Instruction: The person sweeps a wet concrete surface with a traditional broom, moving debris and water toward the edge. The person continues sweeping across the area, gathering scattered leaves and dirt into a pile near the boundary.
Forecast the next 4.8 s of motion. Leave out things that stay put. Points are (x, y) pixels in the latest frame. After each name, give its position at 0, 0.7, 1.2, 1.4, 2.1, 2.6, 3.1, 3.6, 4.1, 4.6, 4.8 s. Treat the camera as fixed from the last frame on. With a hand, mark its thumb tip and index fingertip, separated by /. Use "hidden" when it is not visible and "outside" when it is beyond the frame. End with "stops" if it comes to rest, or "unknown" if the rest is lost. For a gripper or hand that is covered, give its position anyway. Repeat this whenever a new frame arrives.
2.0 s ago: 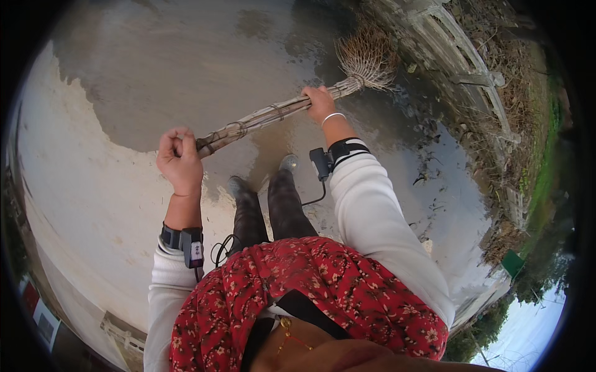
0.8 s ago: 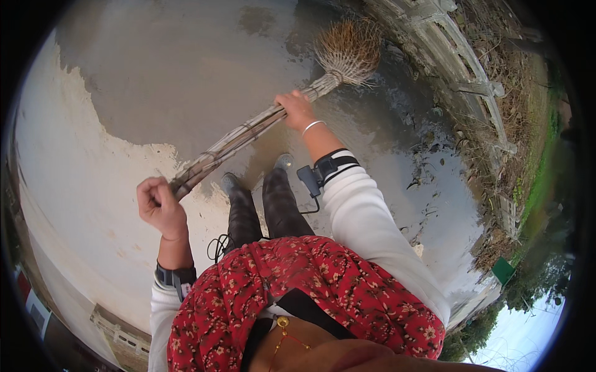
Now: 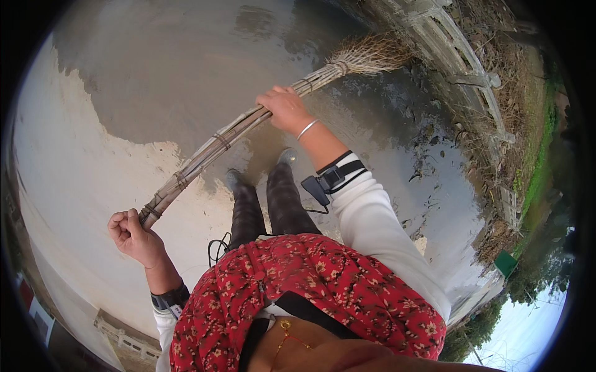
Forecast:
bamboo twig broom: (261, 113) (375, 145) (290, 187) (239, 179) (344, 183) (325, 233) (264, 256) (269, 284) (258, 305) (188, 320) (188, 326)
left hand: (130, 209)/(124, 213) (308, 118)/(307, 110) (164, 208)/(155, 206) (103, 244)/(97, 244) (264, 179)/(267, 179) (202, 224)/(198, 223) (159, 273)/(160, 278) (181, 316)/(182, 320) (175, 328)/(172, 331) (149, 366)/(147, 367) outside
right hand: (276, 113)/(264, 106) (385, 153)/(386, 143) (308, 182)/(303, 171) (248, 173)/(239, 164) (348, 179)/(347, 169) (325, 225)/(324, 216) (268, 236)/(267, 225) (272, 261)/(271, 253) (267, 281)/(265, 277) (194, 310)/(185, 309) (192, 316)/(183, 315)

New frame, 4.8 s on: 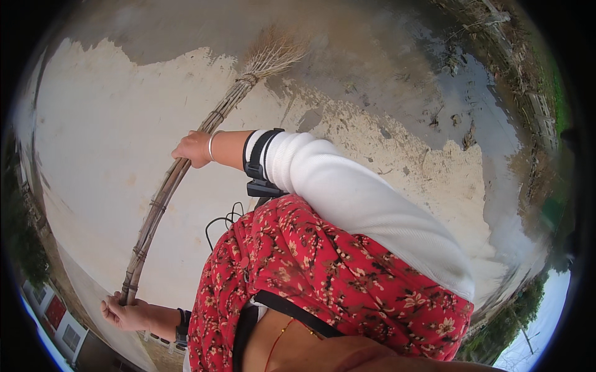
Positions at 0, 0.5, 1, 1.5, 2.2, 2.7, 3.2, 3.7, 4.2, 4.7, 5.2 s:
bamboo twig broom: (184, 162) (368, 156) (342, 198) (381, 201) (438, 194) (396, 214) (454, 181) (474, 181) (454, 159) (435, 114) (488, 123)
left hand: (106, 298)/(103, 298) (278, 151)/(276, 149) (213, 266)/(205, 266) (301, 248)/(299, 248) (381, 203)/(379, 201) (348, 318)/(348, 322) (441, 188)/(444, 189) (451, 173)/(452, 169) (397, 198)/(395, 198) (435, 211)/(436, 212) (476, 101)/(477, 98)
right hand: (196, 158)/(183, 160) (379, 157)/(374, 148) (348, 189)/(338, 184) (373, 196)/(367, 189) (437, 186)/(432, 175) (381, 187)/(375, 187) (441, 176)/(441, 169) (468, 179)/(466, 171) (446, 155)/(438, 148) (420, 111)/(413, 108) (479, 130)/(478, 123)

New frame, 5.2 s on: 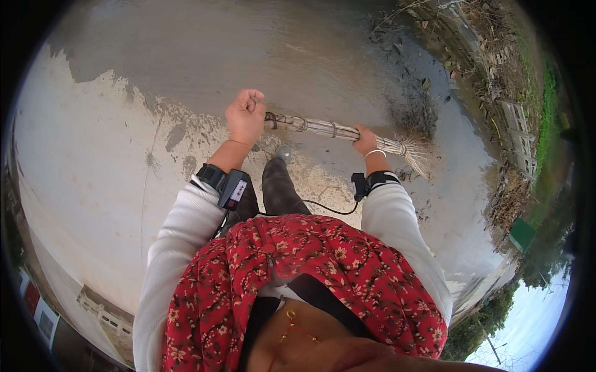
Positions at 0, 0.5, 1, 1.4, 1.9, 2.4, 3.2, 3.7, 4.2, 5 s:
bamboo twig broom: (345, 132) (335, 146) (218, 74) (166, 46) (329, 50) (369, 68) outside (308, 7) outside (349, 12)
left hand: (260, 104)/(260, 99) (223, 119)/(219, 113) (88, 164)/(83, 164) (52, 188)/(50, 191) (227, 23)/(228, 20) (267, 37)/(264, 30) (204, 2)/(205, 0) (200, 26)/(196, 24) (120, 97)/(113, 98) (269, 4)/(268, 0)
right hand: (355, 141)/(354, 131) (345, 155)/(341, 142) (242, 80)/(232, 76) (182, 46)/(173, 47) (333, 69)/(330, 61) (379, 88)/(374, 81) outside (328, 23)/(320, 17) (235, 5)/(227, 5) (361, 30)/(357, 22)

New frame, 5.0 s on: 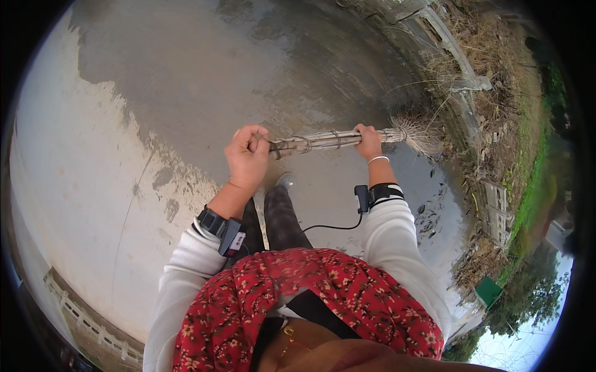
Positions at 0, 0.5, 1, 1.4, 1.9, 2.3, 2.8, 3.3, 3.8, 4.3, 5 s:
bamboo twig broom: (346, 139) (232, 113) (354, 134) (361, 152) (229, 103) (302, 107) (359, 158) (325, 198) (339, 229) (233, 254) (373, 258)
left hand: (260, 139)/(260, 135) (118, 228)/(112, 228) (282, 116)/(284, 114) (263, 129)/(260, 121) (116, 238)/(109, 241) (209, 136)/(207, 137) (229, 154)/(222, 148) (221, 219)/(223, 220) (214, 241)/(209, 237) (129, 335)/(122, 332) (281, 272)/(278, 267)
right hand: (356, 141)/(355, 131) (244, 111)/(235, 107) (355, 140)/(353, 129) (365, 158)/(363, 149) (238, 100)/(227, 96) (303, 107)/(301, 99) (353, 159)/(350, 149) (321, 194)/(319, 185) (340, 220)/(338, 213) (237, 240)/(229, 236) (367, 250)/(368, 245)

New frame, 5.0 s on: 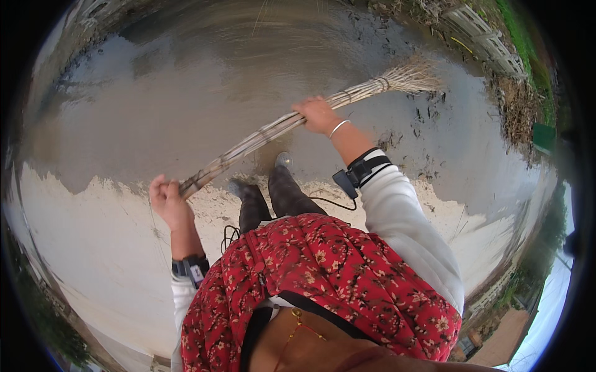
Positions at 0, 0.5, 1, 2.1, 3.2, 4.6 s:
bamboo twig broom: (294, 118) (287, 159) (274, 204) (351, 246) (409, 231) (415, 245)
left hand: (173, 183)/(163, 178) (189, 208)/(187, 206) (169, 273)/(160, 270) (268, 302)/(264, 303) (355, 271)/(355, 271) (391, 287)/(393, 289)
right hand: (304, 121)/(298, 116) (295, 158)/(287, 151) (283, 199)/(277, 195) (351, 234)/(345, 230) (407, 221)/(402, 216) (403, 231)/(401, 225)

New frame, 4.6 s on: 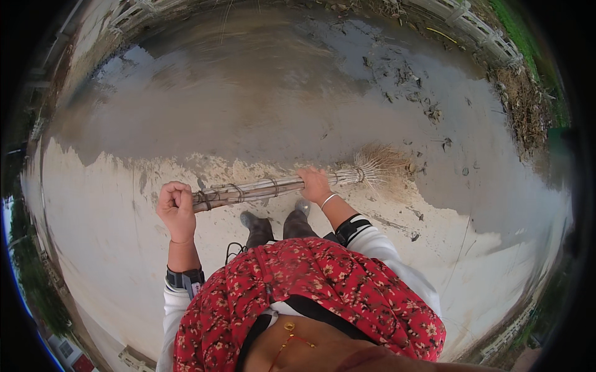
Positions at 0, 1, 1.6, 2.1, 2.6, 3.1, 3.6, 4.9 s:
bamboo twig broom: (292, 183) (199, 158) (254, 129) (359, 98) (306, 114) (214, 125) (291, 79) (248, 68)
left hand: (186, 187)/(184, 187) (128, 220)/(125, 222) (172, 159)/(170, 158) (286, 91)/(281, 87) (207, 152)/(201, 149) (151, 230)/(147, 232) (215, 106)/(214, 102) (177, 140)/(173, 142)
right hand: (304, 185)/(298, 175) (232, 148)/(223, 147) (277, 133)/(269, 127) (376, 109)/(370, 102) (326, 121)/(316, 117) (233, 124)/(225, 126) (301, 91)/(293, 86) (257, 74)/(250, 74)

